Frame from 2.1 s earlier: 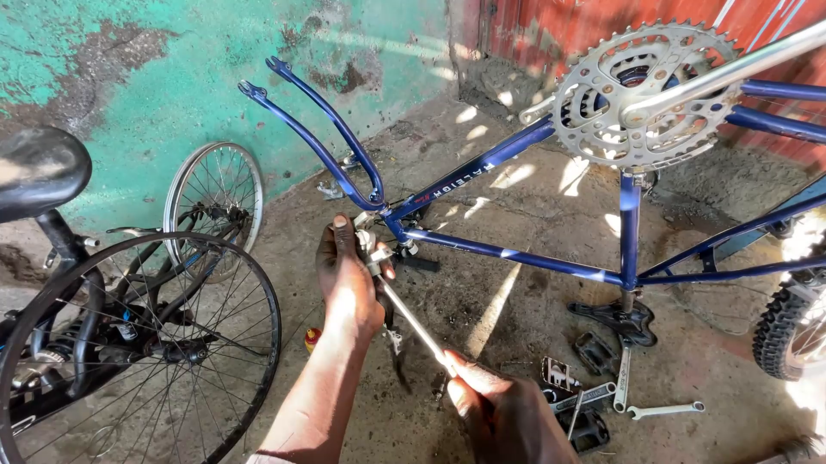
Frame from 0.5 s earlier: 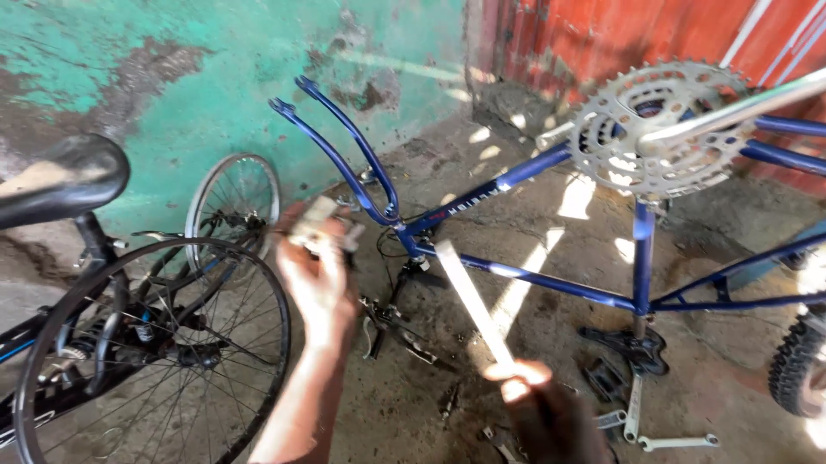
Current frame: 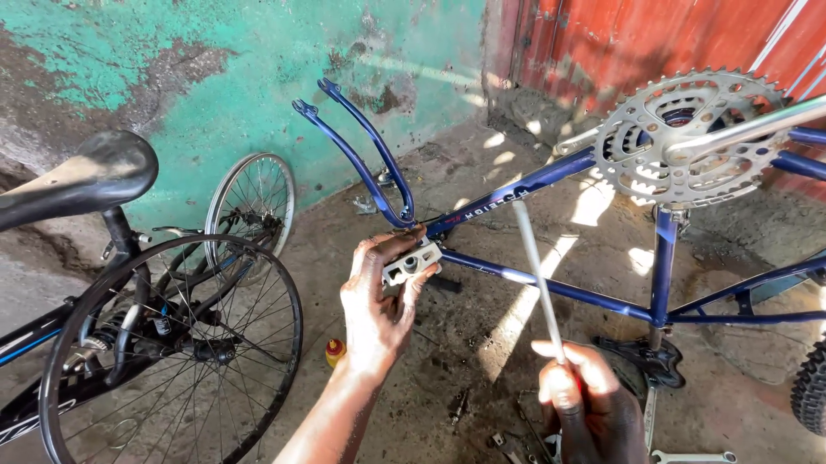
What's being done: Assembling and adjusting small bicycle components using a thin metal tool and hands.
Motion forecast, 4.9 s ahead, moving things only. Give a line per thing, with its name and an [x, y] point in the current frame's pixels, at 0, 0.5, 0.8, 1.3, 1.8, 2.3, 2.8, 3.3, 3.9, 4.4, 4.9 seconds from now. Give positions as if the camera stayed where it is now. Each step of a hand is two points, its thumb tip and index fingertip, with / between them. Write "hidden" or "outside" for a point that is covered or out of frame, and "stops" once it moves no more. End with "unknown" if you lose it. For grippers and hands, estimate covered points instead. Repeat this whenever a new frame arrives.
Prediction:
silver metal bicycle pedal: [410, 262] [469, 292] [358, 256] [448, 286] [465, 319] [457, 317] [489, 389] [475, 383] [419, 311] [477, 333] [462, 340]
long screwdriver with red handle: [552, 329] [524, 319] [556, 333] [611, 321] [602, 321] [600, 315] [729, 310] [703, 309] [733, 312] [672, 314] [533, 323]
dirty grey rag strip: hidden [488, 309] [503, 344] [541, 327] [535, 332] [529, 321] [575, 365] [623, 324] [541, 320] [474, 297] [489, 318]
left hand: [431, 266]/[410, 239] [468, 289]/[465, 273] [328, 241]/[344, 236] [480, 305]/[456, 276] [501, 338]/[462, 308] [481, 325]/[456, 307] [507, 415]/[518, 402] [510, 385]/[512, 405] [400, 277]/[419, 279] [480, 308]/[491, 310] [469, 294]/[491, 300]
right hand: [555, 380]/[539, 350] [502, 347]/[498, 355] [527, 370]/[521, 367] [571, 332]/[576, 332] [563, 336]/[568, 338] [560, 335]/[564, 334] [724, 294]/[709, 307] [701, 300]/[680, 287] [715, 323]/[713, 332] [624, 328]/[622, 316] [486, 367]/[499, 353]

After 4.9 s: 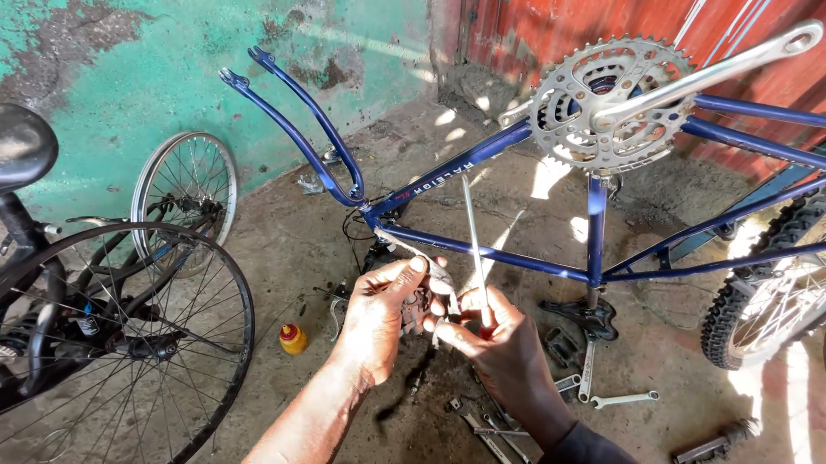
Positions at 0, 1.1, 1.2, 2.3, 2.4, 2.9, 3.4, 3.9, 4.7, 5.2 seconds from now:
silver metal bicycle pedal: [413, 307] [397, 296] [412, 308] [418, 298] [410, 292] [357, 260] [364, 265] [366, 266] [388, 271] [393, 270]
long screwdriver with red handle: [481, 286] [493, 279] [504, 278] [515, 270] [515, 272] [488, 301] [481, 298] [475, 302] [460, 303] [460, 296]
dirty grey rag strip: [439, 284] [453, 309] [461, 295] [467, 308] [463, 299] [405, 270] [418, 285] [415, 286] [435, 288] [442, 287]
left hand: [418, 261]/[440, 266] [437, 282]/[437, 283] [462, 315]/[458, 311] [451, 304]/[462, 279] [450, 299]/[453, 275] [393, 261]/[393, 241] [401, 267]/[403, 251] [404, 265]/[406, 250] [424, 274]/[422, 262] [427, 266]/[427, 256]
right hand: [438, 331]/[450, 318] [467, 310]/[463, 304] [473, 305]/[470, 301] [482, 299]/[477, 295] [494, 290]/[477, 306] [506, 311]/[497, 332] [498, 325]/[507, 298] [482, 313]/[489, 337] [480, 327]/[471, 318] [472, 305]/[464, 293]

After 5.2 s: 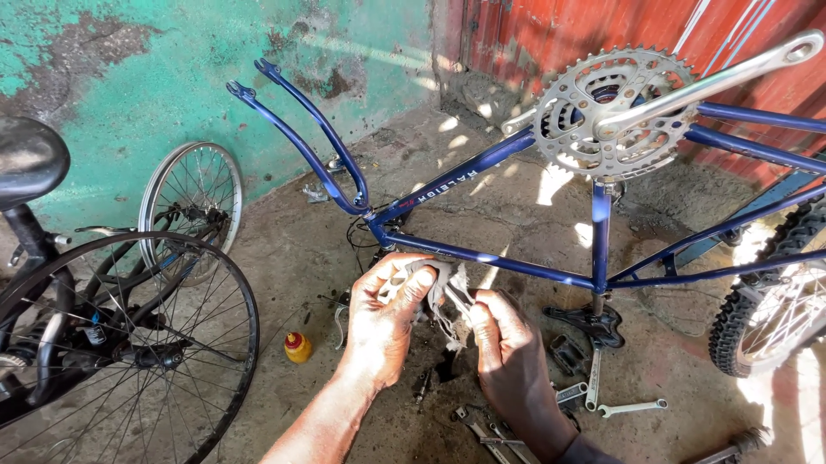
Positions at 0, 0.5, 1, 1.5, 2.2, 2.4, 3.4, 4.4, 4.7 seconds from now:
silver metal bicycle pedal: [398, 282] [396, 283] [409, 292] [427, 312] [431, 302] [429, 304] [433, 306] [427, 305] [420, 306]
long screwdriver with red handle: [465, 307] [463, 302] [468, 309] [561, 409] [530, 422] [534, 430] [578, 370] hidden hidden
dirty grey rag strip: [447, 299] [443, 302] [451, 304] [471, 292] [475, 332] [470, 328] [477, 314] [471, 312] [465, 309]
left hand: [432, 278]/[432, 268] [425, 275]/[429, 259] [439, 284]/[441, 274] [456, 293]/[462, 303] [466, 301]/[467, 300] [467, 297]/[462, 300] [468, 304]/[468, 302] [469, 301]/[466, 284] [463, 298]/[460, 286]
right hand: [477, 316]/[469, 304] [473, 319]/[465, 313] [465, 324]/[474, 285] [472, 314]/[473, 319] [489, 312]/[473, 325] [495, 304]/[466, 307] [475, 322]/[494, 285] [486, 317]/[486, 310] [478, 316]/[474, 315]

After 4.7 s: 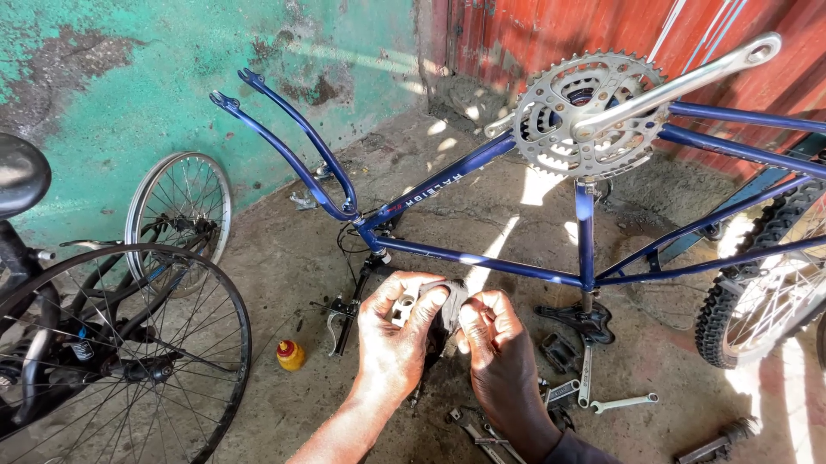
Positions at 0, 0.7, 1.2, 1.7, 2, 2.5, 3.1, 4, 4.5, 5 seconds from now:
silver metal bicycle pedal: [405, 308] [415, 310] [412, 310] [408, 313] [411, 315] [419, 320] [411, 309] [413, 308] [416, 304] [419, 297]
right hand: [464, 317]/[460, 315] [464, 317]/[461, 314] [466, 311]/[458, 313] [466, 314]/[458, 317] [464, 316]/[460, 315] [467, 315]/[460, 316] [453, 320]/[456, 305] [451, 320]/[453, 306] [459, 320]/[472, 300] [455, 328]/[462, 297]

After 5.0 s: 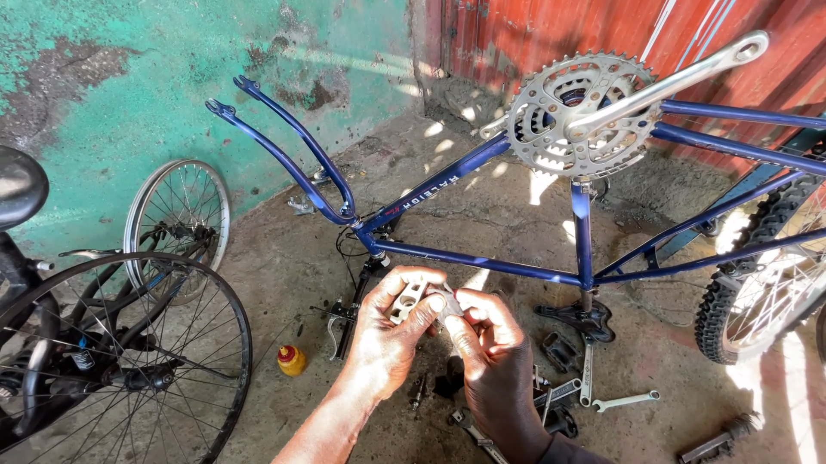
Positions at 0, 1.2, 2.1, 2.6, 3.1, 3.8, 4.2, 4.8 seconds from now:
silver metal bicycle pedal: [410, 300] [404, 311] [392, 303] [389, 304] [400, 315] [360, 299] [337, 300] [361, 292]
long screwdriver with red handle: hidden hidden hidden hidden [555, 403] [547, 408] [536, 401] [541, 399]
dirty grey rag strip: [445, 307] [446, 323] [454, 309] [437, 301] [566, 399] [572, 414] [562, 412] [571, 410]
left hand: [441, 305]/[442, 283] [441, 313]/[453, 294] [435, 303]/[432, 297] [429, 301]/[427, 299] [437, 331]/[411, 251] [298, 273]/[368, 252] [293, 287]/[350, 240] [298, 265]/[371, 245]
right hand: [448, 330]/[454, 299] [460, 324]/[443, 313] [449, 324]/[447, 297] [447, 325]/[436, 301] [446, 345]/[432, 323] [440, 351]/[418, 326] [424, 352]/[400, 328] [422, 339]/[403, 314]

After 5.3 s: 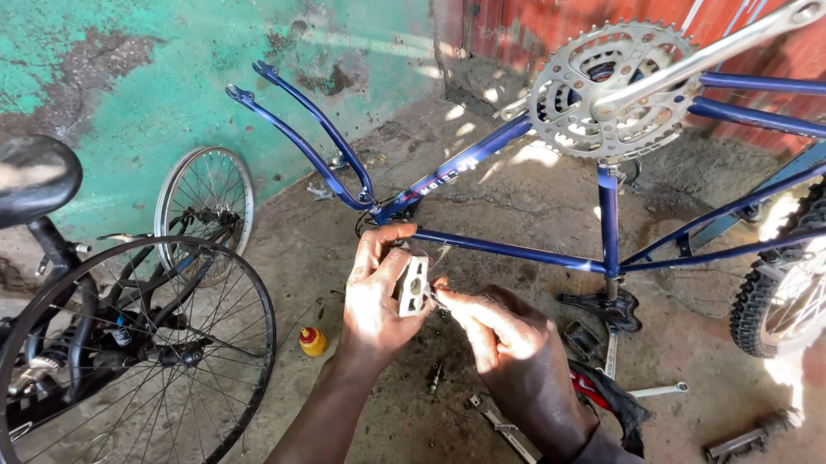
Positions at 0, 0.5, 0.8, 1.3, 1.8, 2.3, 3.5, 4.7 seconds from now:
silver metal bicycle pedal: [412, 286] [441, 304] [449, 311] [446, 312] [387, 289] [357, 276] [433, 329] [416, 294]
long screwdriver with red handle: [583, 385] [600, 395] [607, 404] [535, 444] [536, 429] [514, 429] [538, 297] [515, 278]
dirty grey rag strip: [619, 402] [653, 420] [640, 417] [456, 328] [455, 287] [425, 299] [498, 289] [479, 308]
left hand: [430, 295]/[427, 267] [441, 298]/[448, 282] [444, 311]/[455, 294] [453, 317]/[454, 297] [418, 309]/[392, 278] [386, 262]/[387, 263] [463, 340]/[464, 328] [454, 295]/[452, 296]
right hand: [467, 322]/[447, 297] [476, 333]/[455, 311] [470, 327]/[480, 327] [464, 332]/[456, 323] [466, 316]/[463, 308] [446, 347]/[441, 346] [514, 284]/[497, 278] [478, 305]/[471, 297]

